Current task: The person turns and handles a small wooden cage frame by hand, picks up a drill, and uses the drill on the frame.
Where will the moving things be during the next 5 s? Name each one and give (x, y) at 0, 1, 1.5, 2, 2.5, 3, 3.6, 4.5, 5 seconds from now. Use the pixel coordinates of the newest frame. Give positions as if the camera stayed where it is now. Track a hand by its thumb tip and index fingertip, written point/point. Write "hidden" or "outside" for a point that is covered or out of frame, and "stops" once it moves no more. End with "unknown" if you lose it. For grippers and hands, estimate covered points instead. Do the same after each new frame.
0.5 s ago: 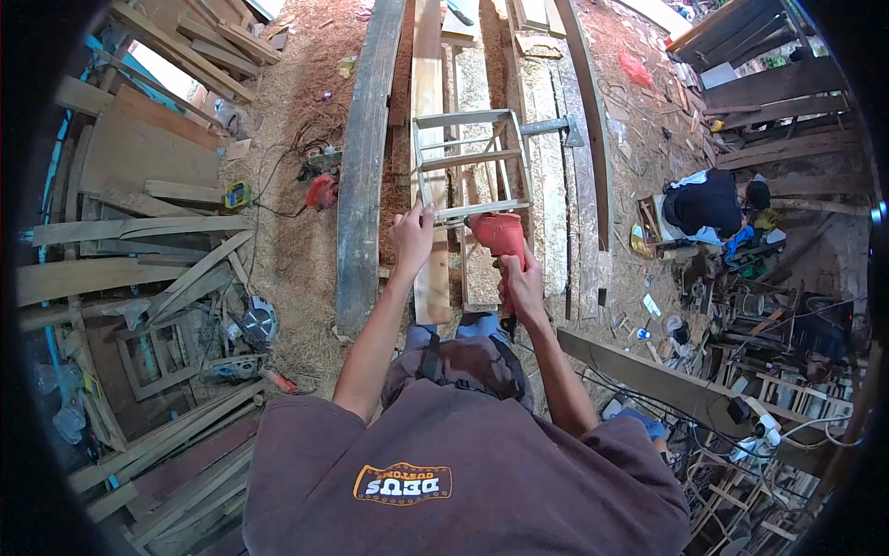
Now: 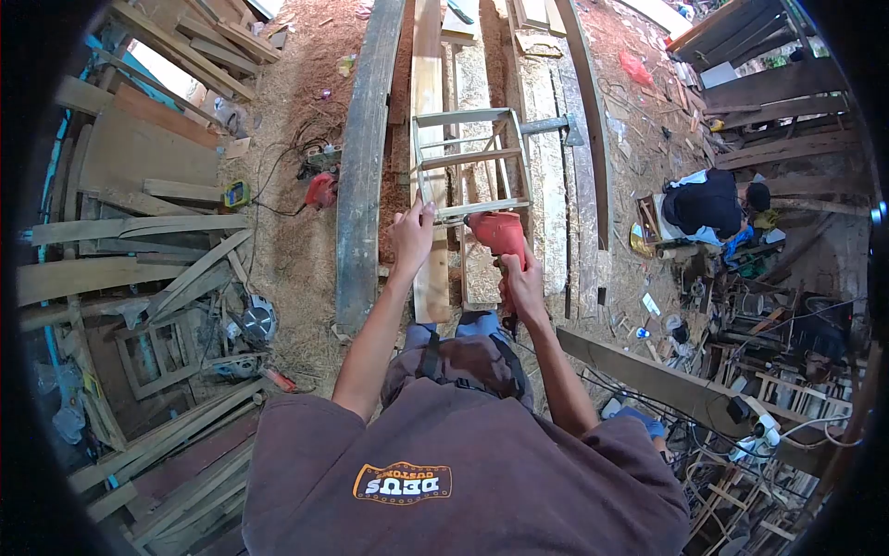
red electric drill: (501, 238) (483, 238) (486, 236) (490, 235) (486, 236) (483, 236) (492, 241) (510, 248) (508, 246)
right hand: (508, 257)/(508, 237) (473, 254)/(498, 225) (475, 248)/(500, 225) (482, 244)/(499, 227) (478, 242)/(497, 226) (475, 244)/(494, 227) (491, 253)/(512, 222) (507, 269)/(525, 240) (506, 262)/(521, 238)

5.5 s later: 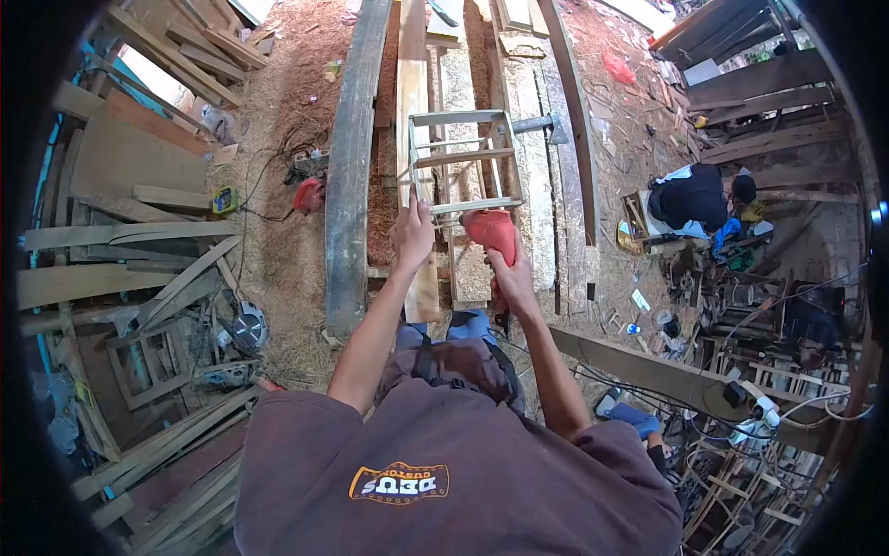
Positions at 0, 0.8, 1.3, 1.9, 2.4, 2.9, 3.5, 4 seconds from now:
red electric drill: (493, 235) (486, 230) (484, 232) (487, 233) (505, 237) (514, 241) stops
right hand: (492, 248)/(508, 222) (483, 242)/(503, 216) (481, 243)/(499, 219) (485, 242)/(498, 223) (504, 254)/(518, 229) (513, 255)/(525, 233) (519, 253)/(525, 239) (511, 266)/(537, 234)

